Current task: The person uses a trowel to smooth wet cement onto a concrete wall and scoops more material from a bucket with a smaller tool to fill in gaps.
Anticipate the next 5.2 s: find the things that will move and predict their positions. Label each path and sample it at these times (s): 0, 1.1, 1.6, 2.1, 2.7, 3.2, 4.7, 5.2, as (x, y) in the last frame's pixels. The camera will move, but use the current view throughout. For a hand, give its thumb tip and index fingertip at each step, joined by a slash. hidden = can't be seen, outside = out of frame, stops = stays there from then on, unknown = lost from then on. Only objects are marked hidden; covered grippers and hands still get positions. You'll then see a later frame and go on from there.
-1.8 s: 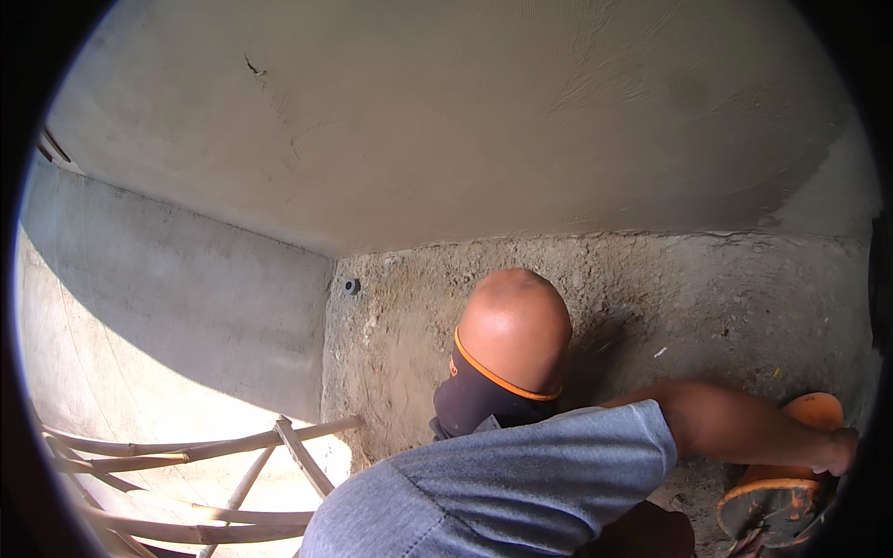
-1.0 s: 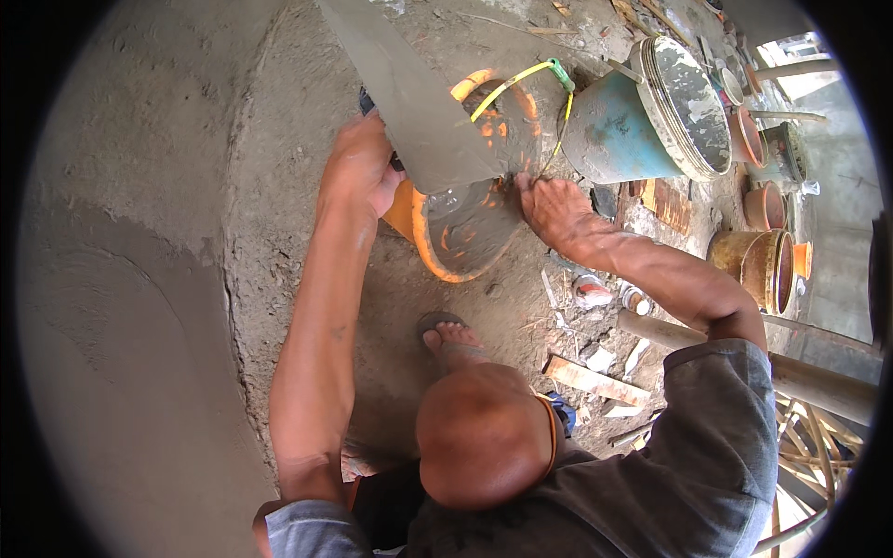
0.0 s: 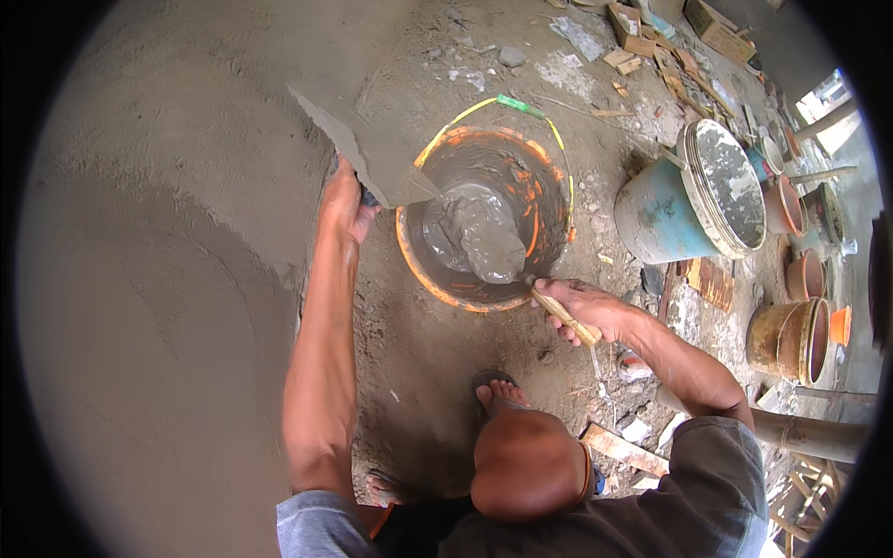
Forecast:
large rectangular plastering trowel: (349, 156) (439, 226) (450, 234) (443, 233) (389, 255) (403, 273) outside outside
small wooden-handled trowel: (527, 279) (457, 182) (490, 184) (552, 211) (543, 192) (532, 212) stops
left hand: (350, 149)/(376, 155) (453, 232)/(482, 212) (453, 229)/(478, 211) (447, 230)/(470, 210) (392, 307)/(410, 279) (408, 333)/(422, 305) (273, 549)/(282, 523) outside/(293, 536)
right hand: (539, 284)/(539, 310) (515, 247)/(537, 237) (531, 243)/(537, 205) (595, 263)/(597, 236) (554, 184)/(553, 168) (419, 140)/(443, 115) outside outside

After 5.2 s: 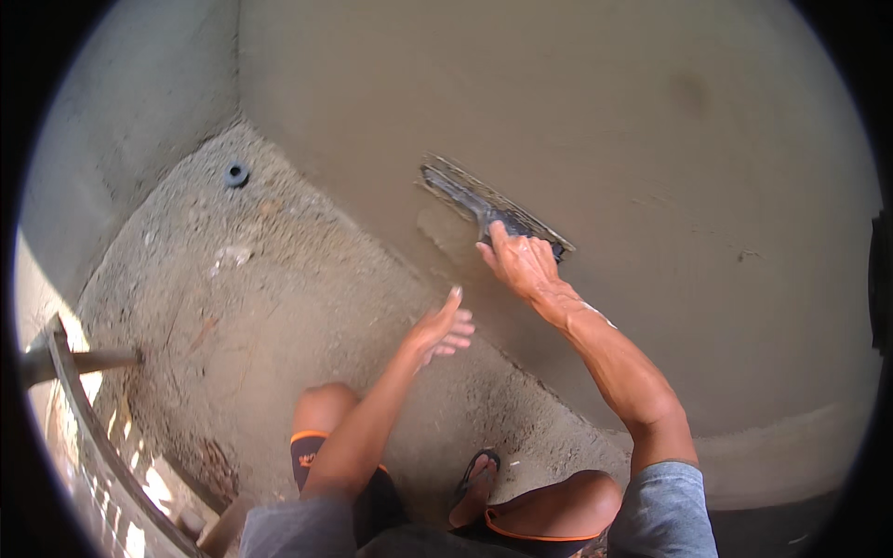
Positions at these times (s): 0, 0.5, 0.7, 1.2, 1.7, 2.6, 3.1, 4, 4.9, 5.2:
large rectangular plastering trowel: (495, 209) (825, 203) (795, 250) (439, 263) (492, 88) (573, 277) (462, 270) (700, 295) (758, 264) (503, 323)
left hand: (455, 289)/(464, 319) (351, 267)/(370, 291) (282, 252)/(308, 258) (252, 275)/(276, 269) (270, 259)/(290, 258) (274, 259)/(288, 256) (260, 275)/(276, 271) (286, 252)/(297, 250) (312, 251)/(321, 251) (299, 262)/(308, 259)
right hand: (485, 247)/(505, 241) (811, 235)/(804, 234) (756, 292)/(754, 292) (434, 290)/(445, 281) (485, 132)/(507, 131) (564, 321)/(575, 322) (454, 298)/(467, 296) (656, 342)/(660, 335) (721, 317)/(716, 310) (500, 355)/(511, 355)

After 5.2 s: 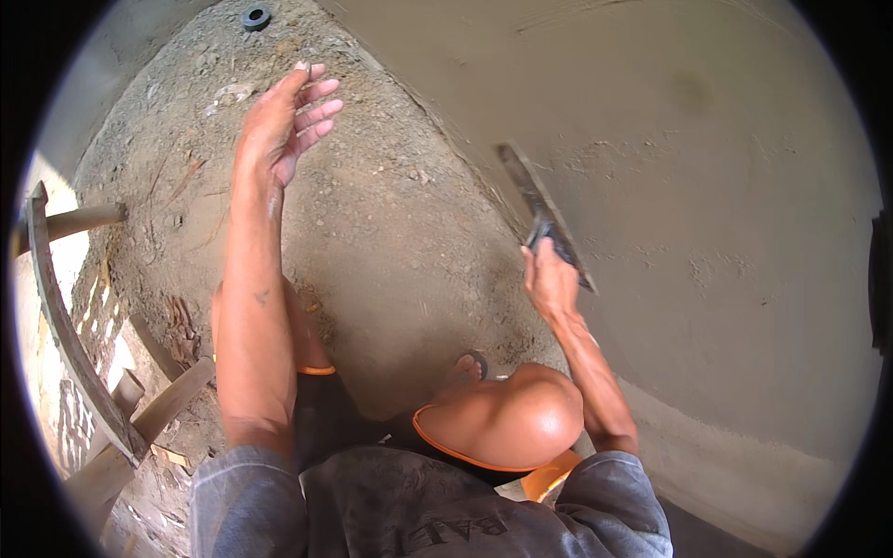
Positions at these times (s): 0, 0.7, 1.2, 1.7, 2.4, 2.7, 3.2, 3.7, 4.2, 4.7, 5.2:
large rectangular plastering trowel: (546, 216) (803, 215) (546, 268) (671, 285) (572, 327) (581, 320) (784, 438) (577, 344) (710, 436) (675, 382) (624, 351)
left hand: (305, 68)/(322, 74) (334, 65)/(348, 74) (310, 71)/(325, 76) (340, 82)/(346, 90) (312, 81)/(317, 86) (305, 68)/(307, 74) (318, 98)/(317, 106) (258, 103)/(260, 107) (306, 97)/(297, 106) (341, 87)/(331, 91) (346, 68)/(332, 76)
right hand: (532, 252)/(545, 258) (761, 268)/(756, 278) (542, 294)/(546, 295) (647, 319)/(657, 329) (562, 345)/(567, 350) (569, 338)/(580, 343) (743, 433)/(739, 433) (566, 362)/(575, 363) (695, 445)/(698, 450) (664, 394)/(659, 388) (616, 365)/(614, 351)

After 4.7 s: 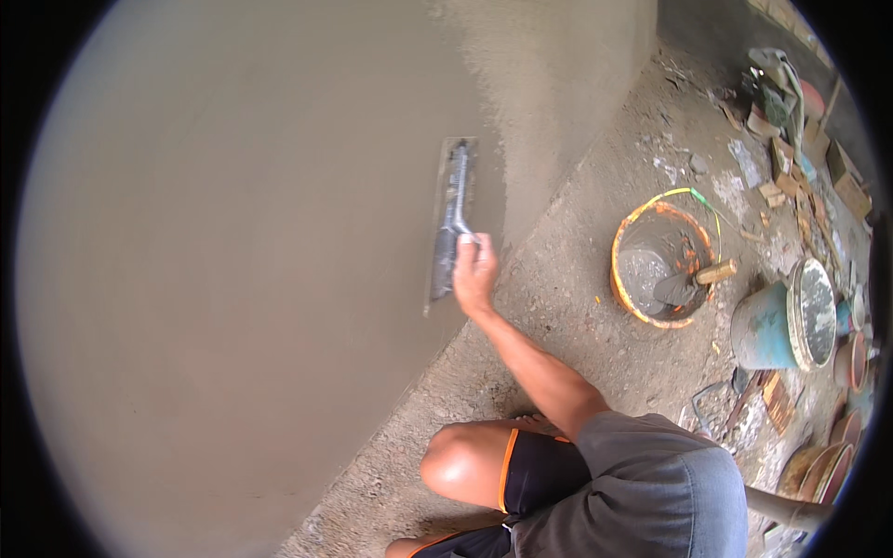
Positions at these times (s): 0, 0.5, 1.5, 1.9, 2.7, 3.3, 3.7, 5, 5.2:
large rectangular plastering trowel: (452, 223) (457, 276) (463, 296) (276, 362) (477, 276) (286, 332) (348, 118) (469, 314) (492, 299)
left hand: (331, 541)/(338, 539) (318, 547)/(327, 545) outside outside/(322, 557) (314, 557)/(317, 554) (332, 540)/(332, 535) unknown
right hand: (470, 237)/(468, 241) (476, 277)/(460, 289) (480, 294)/(471, 310) (327, 356)/(342, 355) (494, 267)/(486, 285) (332, 322)/(355, 319) (396, 141)/(416, 156) (483, 326)/(478, 338) (500, 301)/(495, 317)

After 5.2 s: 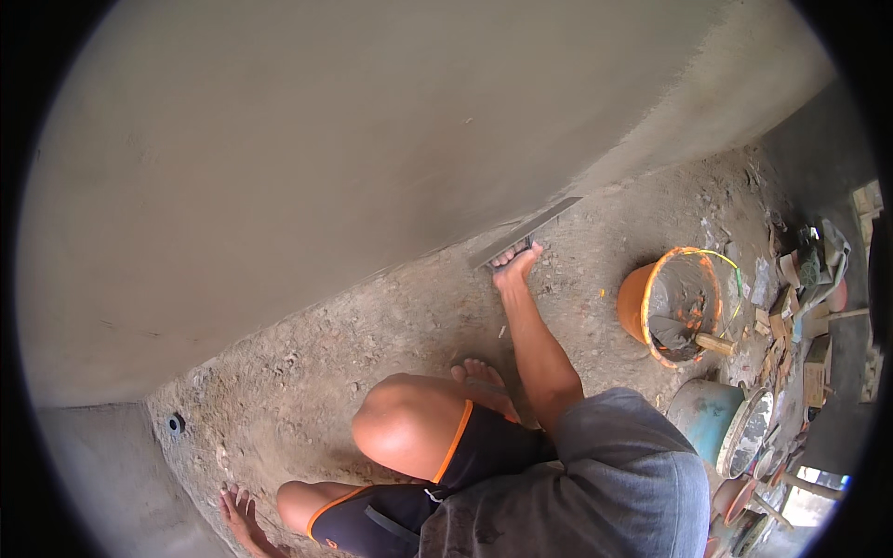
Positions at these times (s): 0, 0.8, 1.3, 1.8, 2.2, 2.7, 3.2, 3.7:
large rectangular plastering trowel: (525, 233) (280, 223) (508, 231) (259, 246) (566, 136) (639, 107) (301, 294) (390, 320)
left hand: (220, 495)/(221, 488) (212, 480)/(212, 465) (216, 492)/(216, 483) (188, 458)/(187, 446) (217, 486)/(217, 477) (209, 452)/(209, 447) (230, 486)/(230, 476) (260, 525)/(260, 515)
right hand: (530, 239)/(517, 251) (317, 259)/(310, 280) (520, 233)/(507, 241) (331, 251)/(332, 270) (573, 164)/(550, 172) (647, 131)/(628, 143) (329, 290)/(345, 293) (423, 334)/(426, 320)

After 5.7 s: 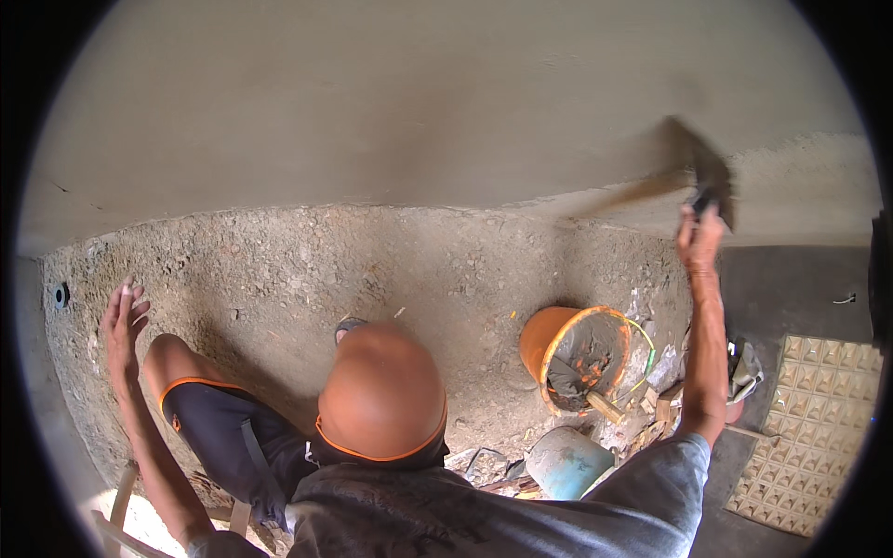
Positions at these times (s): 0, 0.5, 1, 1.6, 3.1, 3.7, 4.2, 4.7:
large rectangular plastering trowel: (705, 172) (327, 225) (298, 131) (343, 215) outside (453, 40) (541, 147) (440, 171)
left hand: (123, 294)/(128, 281) (145, 311)/(139, 296) (138, 325)/(132, 311) (141, 320)/(137, 308) (149, 310)/(145, 300) (151, 299)/(150, 290) (154, 297)/(151, 289) (155, 309)/(150, 300)
right hand: (685, 202)/(695, 204) (339, 253)/(351, 247) (311, 184)/(330, 178) (353, 246)/(369, 240) (642, 86)/(633, 107) (430, 135)/(454, 151) (513, 198)/(531, 203) (446, 210)/(469, 203)

